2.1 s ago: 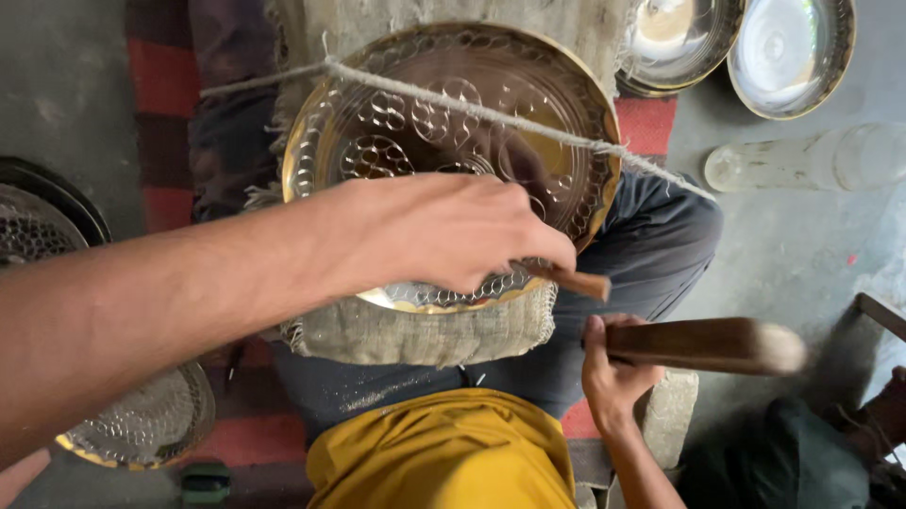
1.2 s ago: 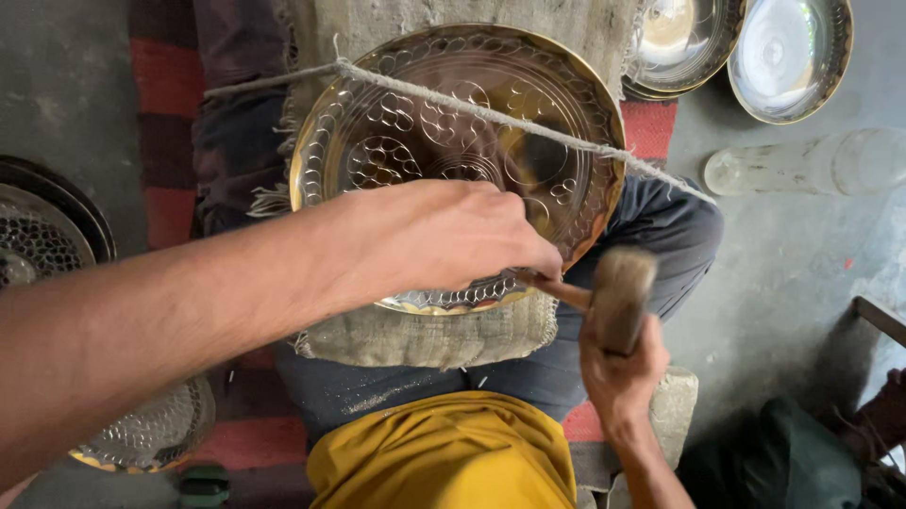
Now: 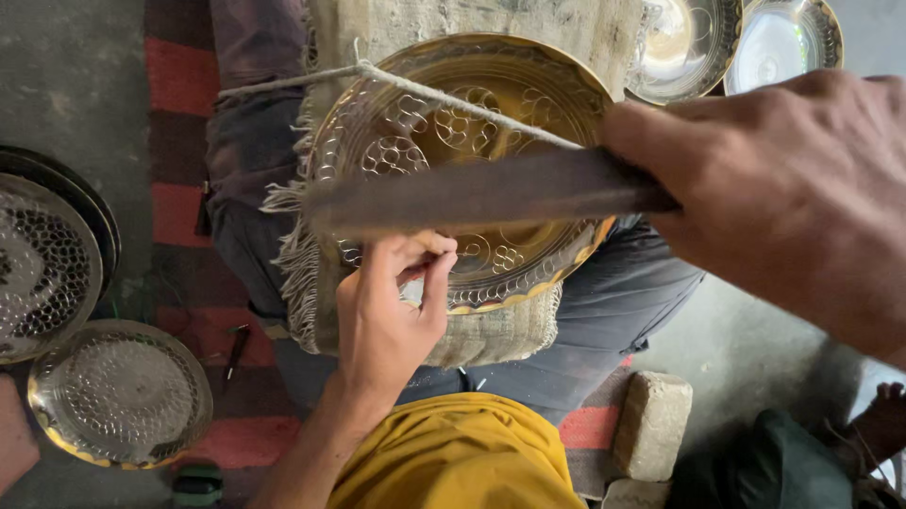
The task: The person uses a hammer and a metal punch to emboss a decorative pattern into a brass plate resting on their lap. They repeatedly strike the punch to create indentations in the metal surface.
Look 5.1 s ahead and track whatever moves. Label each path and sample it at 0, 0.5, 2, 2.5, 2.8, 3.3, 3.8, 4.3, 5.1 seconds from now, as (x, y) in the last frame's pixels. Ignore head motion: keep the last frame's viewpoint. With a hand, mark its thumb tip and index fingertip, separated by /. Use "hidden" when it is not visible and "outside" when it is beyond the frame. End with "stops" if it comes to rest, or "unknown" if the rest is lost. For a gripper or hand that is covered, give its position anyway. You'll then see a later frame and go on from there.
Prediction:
dark wooden mallet stick: (495, 192) (483, 146) (603, 370) (714, 301) (819, 208) (505, 120) (463, 195) (436, 224) (628, 261)
slim copper-colored metal punch: (430, 245) (466, 230) (542, 332) (534, 218) (461, 236) (452, 237) (433, 252) (441, 262) (551, 270)
left hand: (448, 252)/(430, 239) (465, 251)/(460, 212) (490, 297)/(519, 318) (497, 235)/(545, 204) (463, 254)/(461, 218) (460, 259)/(451, 229) (461, 256)/(439, 245) (470, 259)/(452, 239) (487, 261)/(557, 250)
right hand: (636, 181)/(643, 157) (667, 193)/(671, 143) (571, 330)/(580, 350) (618, 301)/(629, 308) (685, 252)/(713, 232) (629, 167)/(654, 130) (640, 173)/(626, 135) (594, 187)/(610, 121) (638, 280)/(669, 280)

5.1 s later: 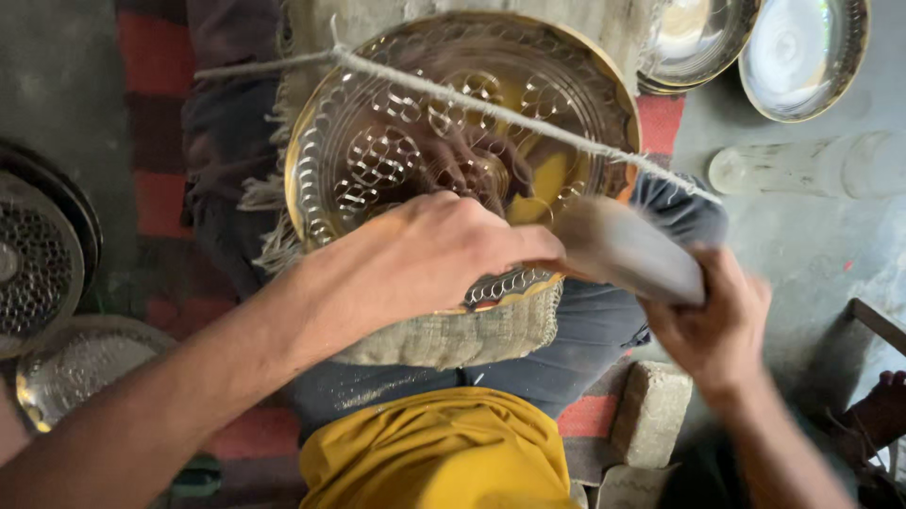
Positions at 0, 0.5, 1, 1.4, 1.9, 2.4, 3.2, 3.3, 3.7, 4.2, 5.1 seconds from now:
dark wooden mallet stick: (631, 252) (723, 415) (709, 298) (782, 366) (802, 284) (707, 233) (525, 85) (520, 166) (792, 83) (522, 166) (654, 185)
slim copper-colored metal punch: (552, 264) (561, 325) (590, 263) (588, 289) (583, 263) (550, 226) (474, 209) (478, 213) (488, 188) (469, 215) (547, 219)
left hand: (485, 254)/(558, 243) (509, 292)/(530, 305) (495, 234)/(570, 236) (515, 243)/(567, 268) (491, 228)/(573, 238) (480, 229)/(538, 206) (470, 236)/(473, 192) (467, 233)/(473, 193) (476, 217)/(492, 159) (474, 217)/(482, 165) (477, 216)/(540, 195)
right hand: (641, 272)/(674, 272) (599, 323)/(624, 335) (604, 300)/(624, 299) (630, 306)/(642, 320) (635, 293)/(648, 304) (672, 243)/(689, 244) (652, 165)/(690, 130) (660, 181)/(692, 148) (673, 235)/(671, 223) (700, 160)/(736, 119) (668, 235)/(701, 215)

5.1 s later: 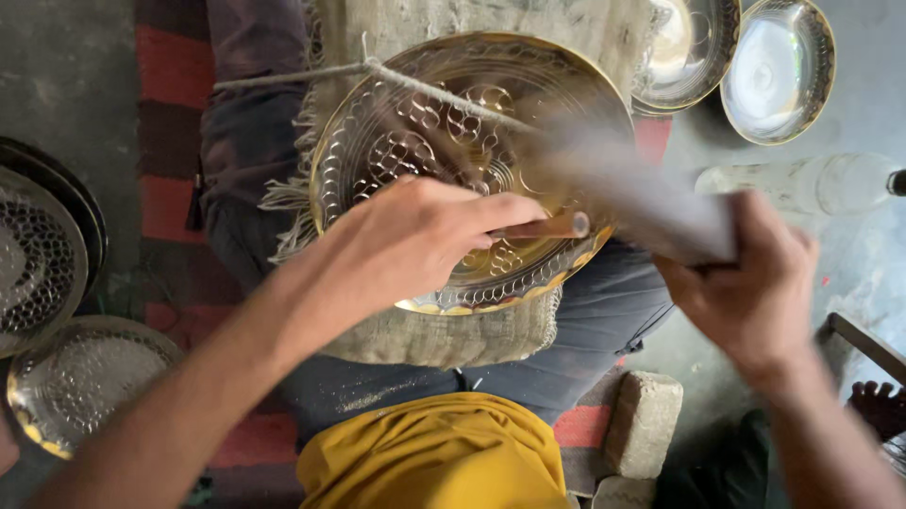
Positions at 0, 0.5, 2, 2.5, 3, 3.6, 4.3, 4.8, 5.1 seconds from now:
dark wooden mallet stick: (644, 198) (636, 322) (425, 75) (566, 178) (701, 250) (678, 363) (758, 119) (552, 91) (447, 187)
slim copper-colored metal punch: (545, 228) (558, 291) (428, 215) (506, 224) (546, 251) (551, 305) (508, 215) (452, 213) (405, 241)
left hand: (478, 225)/(538, 205) (494, 251)/(543, 269) (450, 232)/(432, 208) (482, 243)/(506, 193) (469, 239)/(542, 225) (502, 265)/(529, 277) (467, 240)/(498, 197) (446, 238)/(442, 207) (436, 243)/(408, 234)
right hand: (658, 246)/(688, 227) (587, 312)/(589, 327) (621, 153)/(649, 101) (685, 212)/(707, 194) (634, 270)/(663, 284) (581, 313)/(578, 329) (694, 223)/(708, 233) (646, 188)/(669, 140) (593, 140)/(598, 100)

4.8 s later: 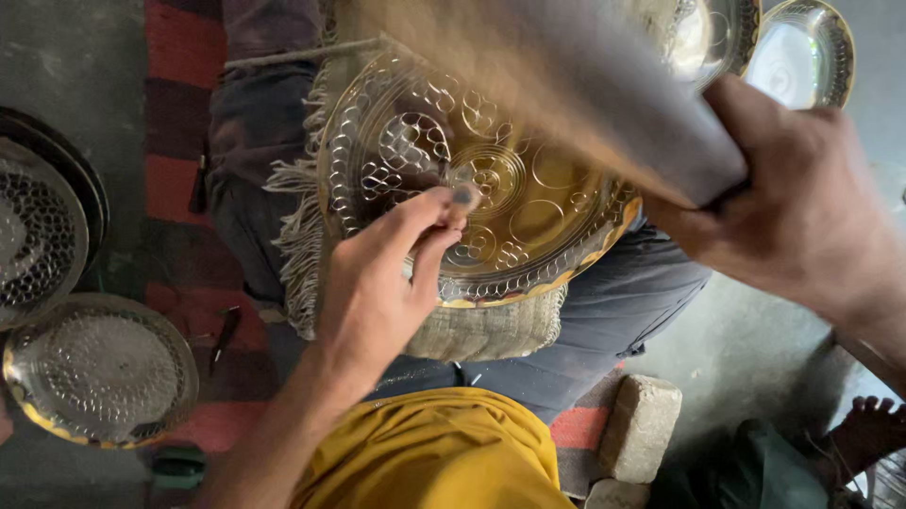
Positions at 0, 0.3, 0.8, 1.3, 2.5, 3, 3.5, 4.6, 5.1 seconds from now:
dark wooden mallet stick: (566, 85) (456, 177) (423, 114) (580, 209) (640, 374) (721, 366) (710, 344) (800, 219) (640, 76)
slim copper-colored metal punch: (459, 205) (410, 232) (444, 215) (523, 238) (561, 296) (557, 304) (560, 283) (450, 217) (434, 225)
left hand: (451, 231)/(449, 198) (441, 236)/(413, 225) (458, 233)/(447, 211) (479, 240)/(529, 210) (486, 269)/(547, 291) (478, 273)/(561, 288) (481, 258)/(540, 264) (453, 247)/(452, 210) (449, 250)/(436, 216)
right hand: (658, 189)/(684, 140) (607, 135)/(616, 94) (614, 172)/(638, 119) (655, 256)/(678, 247) (543, 368)/(562, 362) (589, 349)/(584, 359) (578, 343)/(587, 354) (632, 288)/(664, 267) (656, 179)/(701, 130)

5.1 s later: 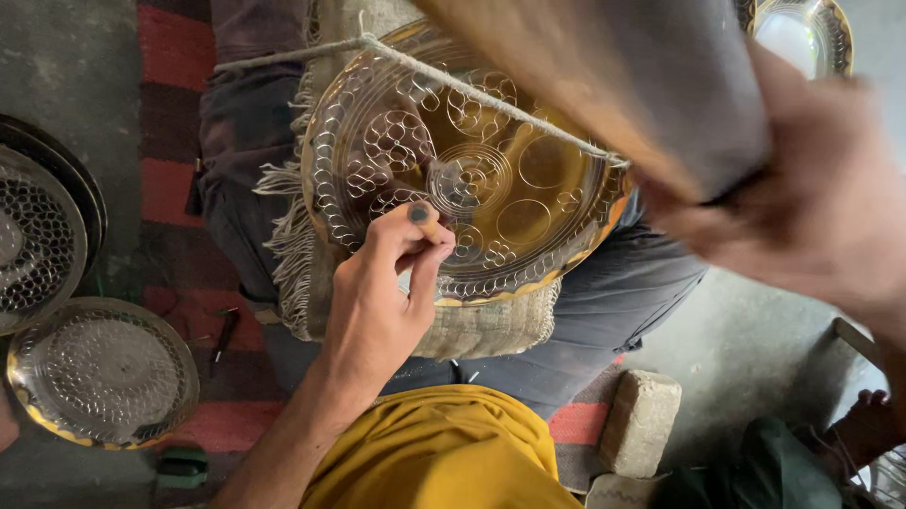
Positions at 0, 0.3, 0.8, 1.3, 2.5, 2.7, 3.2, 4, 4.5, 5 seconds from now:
dark wooden mallet stick: (630, 71) (520, 192) (757, 268) (602, 337) (678, 258) (650, 191) (421, 87) (554, 219) (715, 329) (582, 355)
slim copper-colored metal punch: (428, 223) (462, 235) (541, 271) (538, 312) (532, 246) (466, 217) (414, 235) (484, 252) (544, 294) (528, 320)
left hand: (444, 248)/(430, 214) (456, 246)/(463, 209) (466, 256)/(539, 251) (480, 280)/(533, 298) (451, 249)/(515, 229) (459, 244)/(468, 198) (445, 251)/(421, 227) (482, 259)/(519, 221) (455, 273)/(543, 277) (476, 282)/(521, 299)
right hand: (648, 173)/(692, 123) (640, 210)/(664, 156) (620, 298)/(648, 301) (569, 347)/(587, 353) (639, 282)/(655, 280) (644, 268)/(669, 257) (635, 164)/(648, 99) (639, 253)/(681, 226) (594, 324)/(605, 348) (567, 333)/(578, 347)

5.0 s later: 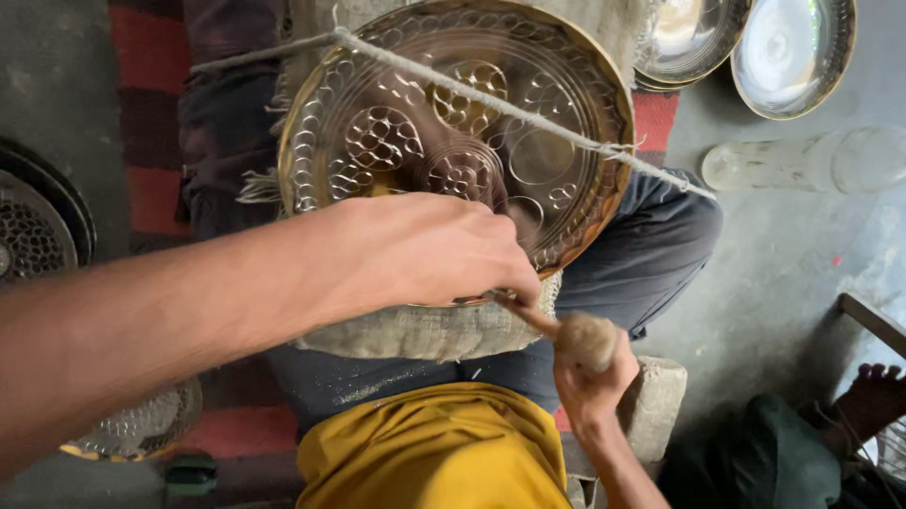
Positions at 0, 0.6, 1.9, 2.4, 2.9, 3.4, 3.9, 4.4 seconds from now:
dark wooden mallet stick: (586, 345) (711, 218) (402, 55) (514, 168) (638, 243) (720, 301) (803, 240) (546, 177)
slim copper-colored metal punch: (529, 315) (545, 266) (420, 237) (469, 222) (546, 261) (561, 259) (558, 256) (483, 223)
left hand: (475, 279)/(522, 294) (467, 258)/(544, 245) (449, 247)/(427, 229) (470, 251)/(466, 230) (479, 252)/(537, 241) (473, 249)/(559, 236) (472, 242)/(550, 235) (469, 242)/(473, 204)
right hand: (570, 323)/(581, 337) (628, 277)/(630, 282) (641, 153)/(637, 94) (671, 192)/(678, 157) (631, 273)/(653, 268) (607, 292)/(622, 295) (637, 264)/(649, 272) (668, 206)/(700, 170)

